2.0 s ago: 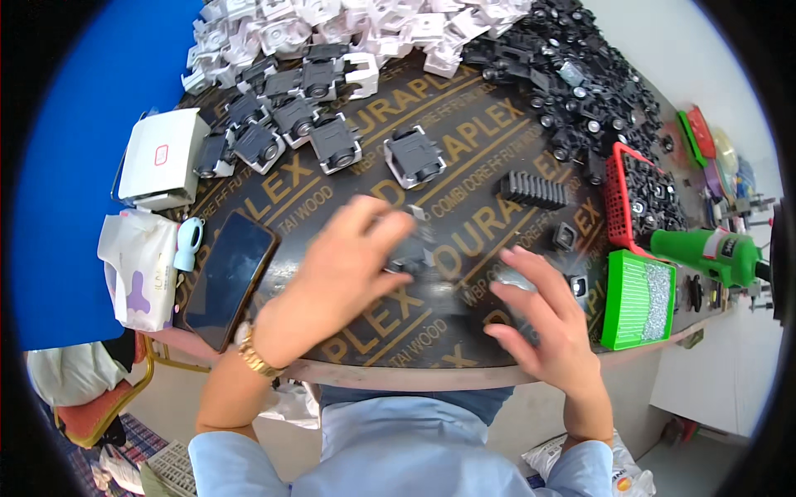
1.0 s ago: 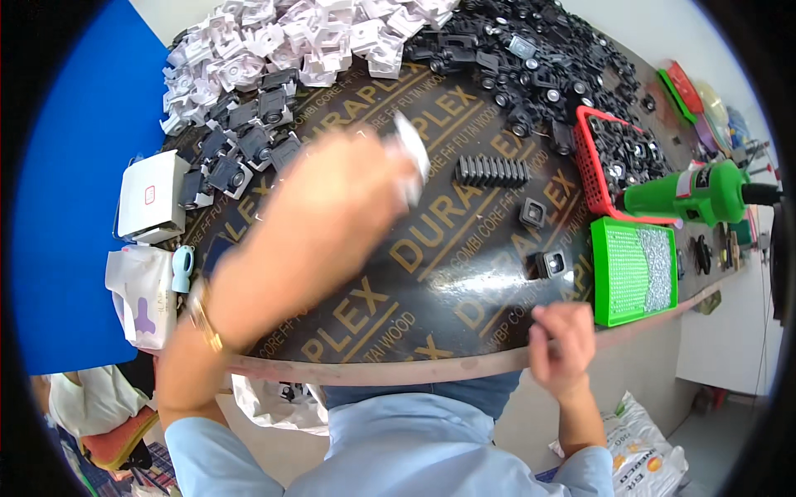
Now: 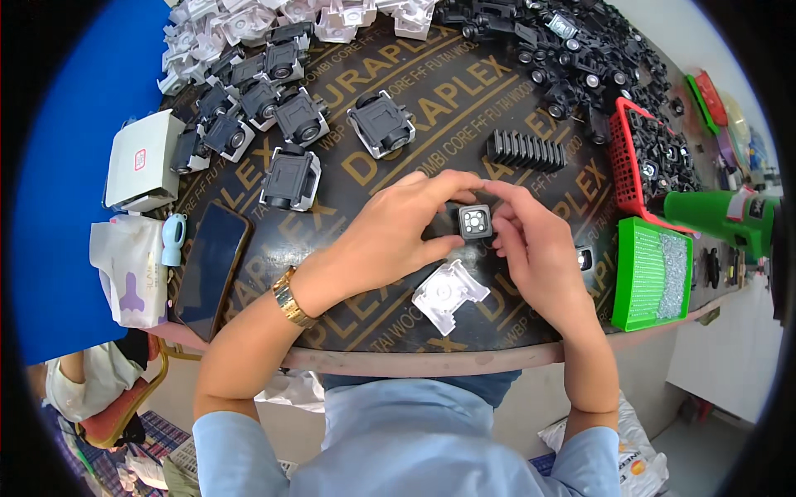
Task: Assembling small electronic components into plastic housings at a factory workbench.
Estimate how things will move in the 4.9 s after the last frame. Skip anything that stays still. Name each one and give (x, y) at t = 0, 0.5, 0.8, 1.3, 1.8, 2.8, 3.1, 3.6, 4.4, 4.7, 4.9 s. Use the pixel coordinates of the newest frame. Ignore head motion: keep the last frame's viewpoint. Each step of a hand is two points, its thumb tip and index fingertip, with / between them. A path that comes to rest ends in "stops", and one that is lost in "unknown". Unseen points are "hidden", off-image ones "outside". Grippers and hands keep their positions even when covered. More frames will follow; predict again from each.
white plastic housing: (448, 294) (448, 294) (448, 294) (448, 294) (421, 245) (443, 255) (452, 279) (452, 274) (450, 272) (453, 263) (453, 272)
dark square cap: (475, 221) (464, 227) (465, 227) (484, 235) (470, 255) hidden hidden hidden hidden hidden hidden
small black plastic insert: hidden hidden hidden hidden hidden hidden hidden hidden hidden (694, 281) (548, 277)
left hand: (452, 242)/(477, 182) (451, 247)/(463, 210) (452, 245)/(463, 210) (400, 287)/(450, 215) (422, 282)/(416, 215) (434, 288)/(454, 244) (429, 306)/(451, 272) (426, 305)/(446, 272) (433, 303)/(443, 269) (436, 300)/(451, 262) (438, 308)/(458, 272)
right hand: (502, 225)/(491, 190) (489, 223)/(484, 214) (478, 228)/(484, 217) (490, 239)/(503, 234) (479, 254)/(497, 255) (480, 252)/(487, 254) (564, 114)/(579, 104) (576, 128)/(578, 118) (664, 164)/(671, 171) (706, 268)/(703, 271) (561, 282)/(576, 272)

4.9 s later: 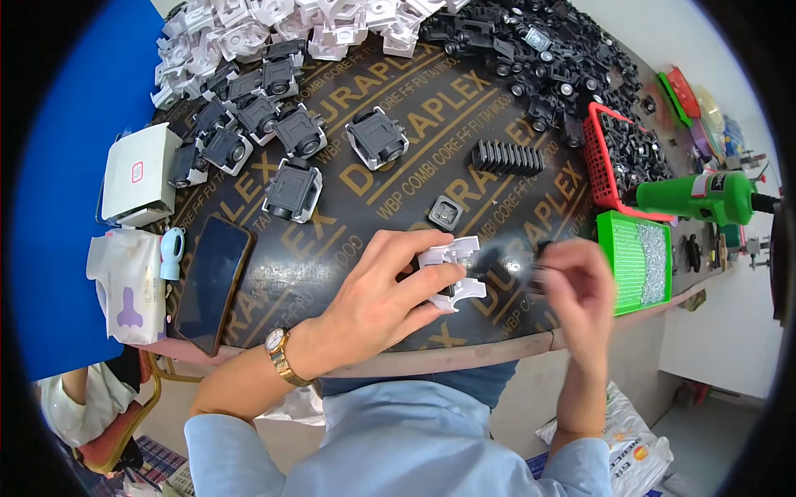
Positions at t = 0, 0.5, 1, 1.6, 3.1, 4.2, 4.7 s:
white plastic housing: (453, 272) (454, 274) (459, 297) (438, 263) (433, 270) (418, 287) (404, 284)
small black plastic insert: (539, 271) (468, 265) (475, 297) (457, 261) (452, 270) hidden hidden
black wheeled chassis: hidden hidden hidden (509, 55) (517, 293) (424, 205) (435, 264)
left hand: (438, 308)/(458, 271) (434, 308)/(454, 275) (431, 318)/(447, 298) (420, 298)/(432, 264) (414, 306)/(423, 263) (400, 246)/(411, 164) (405, 305)/(427, 187)
right hand: (551, 275)/(564, 265) (474, 269)/(484, 249) (477, 290)/(470, 268) (503, 79)/(510, 71) (537, 283)/(540, 274) (408, 240)/(425, 197) (427, 297)/(443, 260)

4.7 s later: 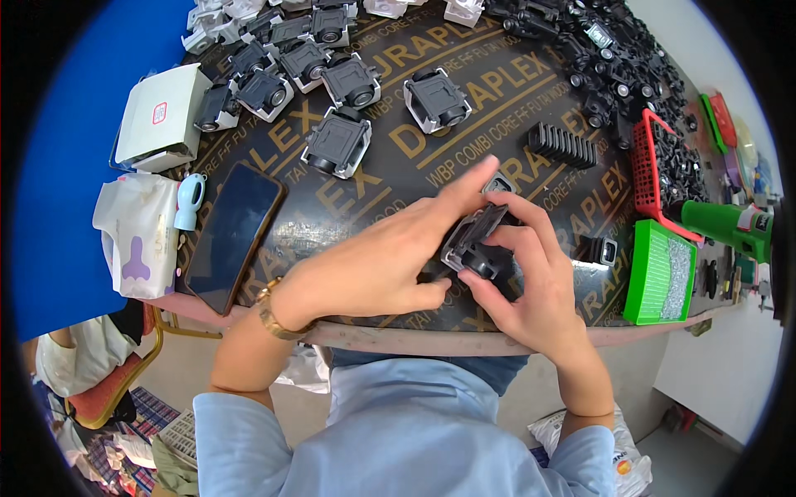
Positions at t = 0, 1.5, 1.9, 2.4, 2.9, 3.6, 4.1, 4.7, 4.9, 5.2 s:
white plastic housing: (450, 258) (466, 249) (386, 128) (386, 91) (375, 90) stops
dark square cap: (500, 186) (500, 186) (500, 186) (500, 186) (500, 186) (500, 186) (526, 224) (551, 265) (556, 289) (550, 254)
black wheeled chassis: (478, 241) (471, 230) (386, 122) (384, 82) (377, 84) stops
white plastic housing: hidden hidden hidden hidden (391, 5) (405, 17) (468, 203) (509, 248) (510, 266) (493, 257)
white plastic housing: hidden hidden hidden hidden hidden outside (433, 170) stops
left hand: (444, 280)/(487, 159) (438, 261)/(490, 152) (375, 157)/(366, 90) (382, 104)/(396, 27) (398, 33)/(394, 3) (393, 22)/(375, 21) (428, 231)/(435, 213) (497, 285)/(505, 217) (505, 314)/(527, 211) (485, 302)/(516, 215)
right hand: (466, 275)/(490, 239) (500, 303)/(526, 259) (552, 300)/(565, 285) (526, 293)/(539, 265) (513, 266)/(512, 226) (544, 259)/(544, 230) (525, 220)/(537, 215) (546, 264)/(556, 254) (548, 277)/(554, 265) (546, 247)/(565, 256)

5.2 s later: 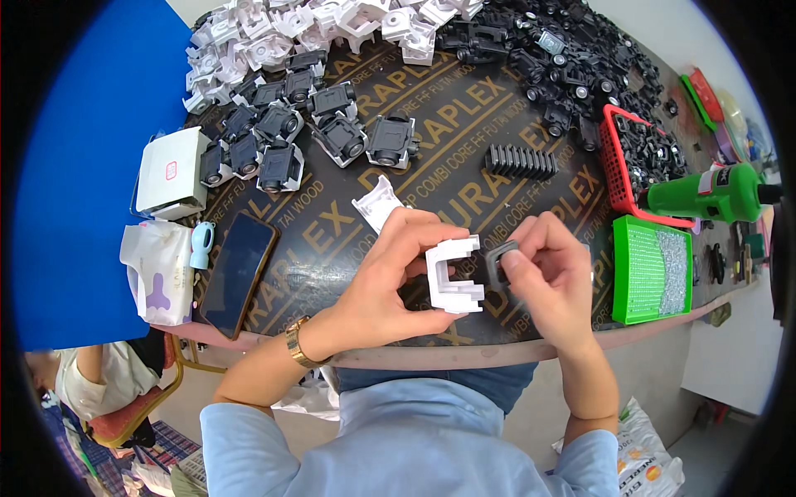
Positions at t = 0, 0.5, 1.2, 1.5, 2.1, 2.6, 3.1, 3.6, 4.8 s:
dark square cap: (500, 265) (459, 280) (452, 290) (448, 289) (456, 285) (455, 295) (453, 299) (459, 311) (442, 277)
white plastic housing: (451, 275) (453, 277) (462, 284) (462, 285) (467, 283) (463, 292) (460, 294) (473, 305) (454, 275)
small black plastic insert: hidden hidden hidden hidden hidden (549, 300) (487, 285) (490, 299) (479, 273)
left hand: (452, 316)/(465, 234) (446, 312)/(460, 236) (451, 318)/(461, 275) (453, 318)/(465, 263) (458, 317)/(468, 252) (458, 325)/(468, 264) (451, 329)/(452, 274) (462, 338)/(471, 277) (454, 311)/(458, 242)
right hand: (499, 259)/(520, 265) (463, 273)/(490, 284) (599, 254)/(596, 244) (635, 250)/(635, 244) (660, 203)/(662, 202) (539, 289)/(549, 281) (487, 280)/(499, 276) (486, 299)/(473, 273) (519, 289)/(517, 262)

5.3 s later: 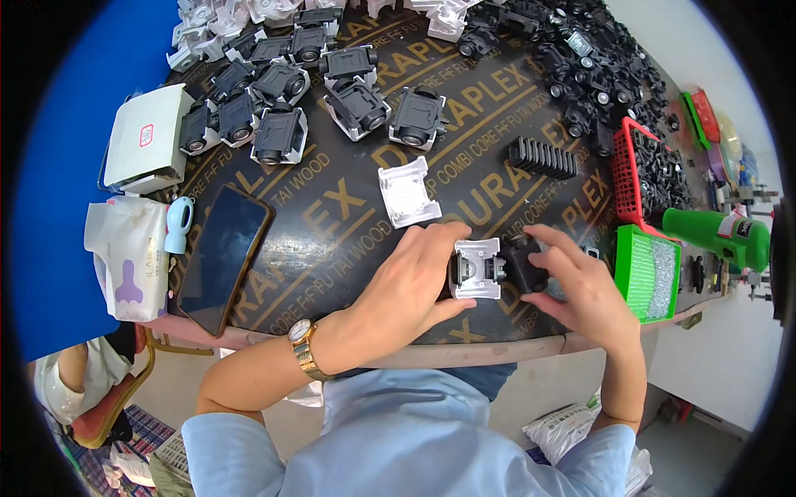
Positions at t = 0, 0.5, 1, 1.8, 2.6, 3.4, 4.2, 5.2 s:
white plastic housing: (476, 268) (465, 277) (467, 280) (471, 299) (313, 174) stops
black wheeled chassis: (525, 262) (488, 275) (490, 280) (488, 295) (313, 168) stops
dark square cap: (589, 261) (589, 261) (589, 261) (589, 261) (589, 261) (567, 269) (566, 273) (563, 281)
left hand: (465, 305)/(467, 230) (455, 303)/(466, 243) (458, 305)/(469, 243) (466, 316)/(483, 265) (475, 201)/(493, 159) (541, 277)/(563, 245) (546, 284)/(579, 239) (408, 229)/(410, 146)
right hand: (530, 300)/(540, 264) (488, 309)/(489, 262) (483, 310)/(491, 268) (473, 338)/(500, 274) (595, 266)/(602, 244) (578, 274)/(567, 253) (567, 269)/(571, 284) (560, 275)/(577, 278)

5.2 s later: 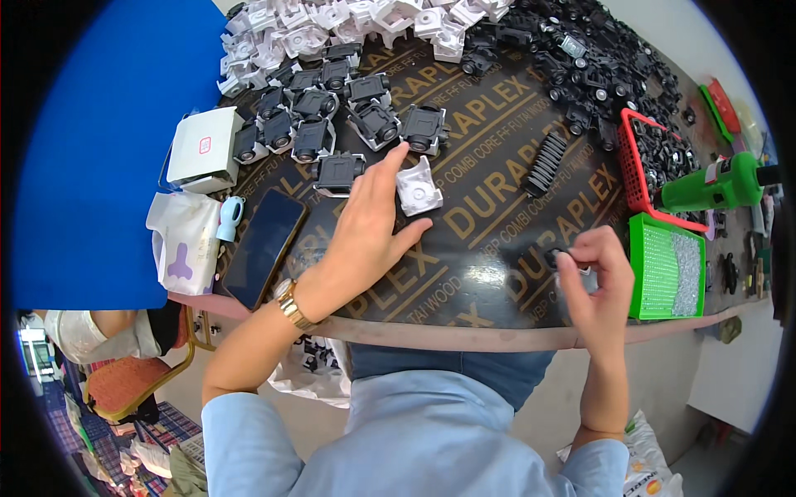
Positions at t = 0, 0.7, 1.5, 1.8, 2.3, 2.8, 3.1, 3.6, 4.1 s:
white plastic housing: (418, 188) (477, 260) (472, 273) (478, 276) (480, 276) (485, 285) (484, 287) (489, 305) (456, 282)
dark square cap: (558, 258) (499, 251) hidden hidden hidden hidden hidden hidden hidden
small black plastic insert: hidden hidden hidden hidden hidden (521, 277) (506, 280) (508, 300) (475, 277)
left hand: (421, 223)/(413, 149) (472, 289)/(483, 225) (455, 305)/(467, 275) (464, 307)/(475, 276) (465, 308)/(475, 275) (470, 317)/(485, 286) (472, 318)/(487, 288) (472, 329)/(488, 308) (445, 313)/(453, 283)
right hand: (562, 259)/(578, 260) (506, 247)/(525, 258) (677, 211)/(680, 208) (668, 192)/(680, 190) (688, 214)/(694, 208) (521, 299)/(526, 272) (516, 302)/(510, 274) (502, 310)/(488, 284) (587, 135)/(593, 124)

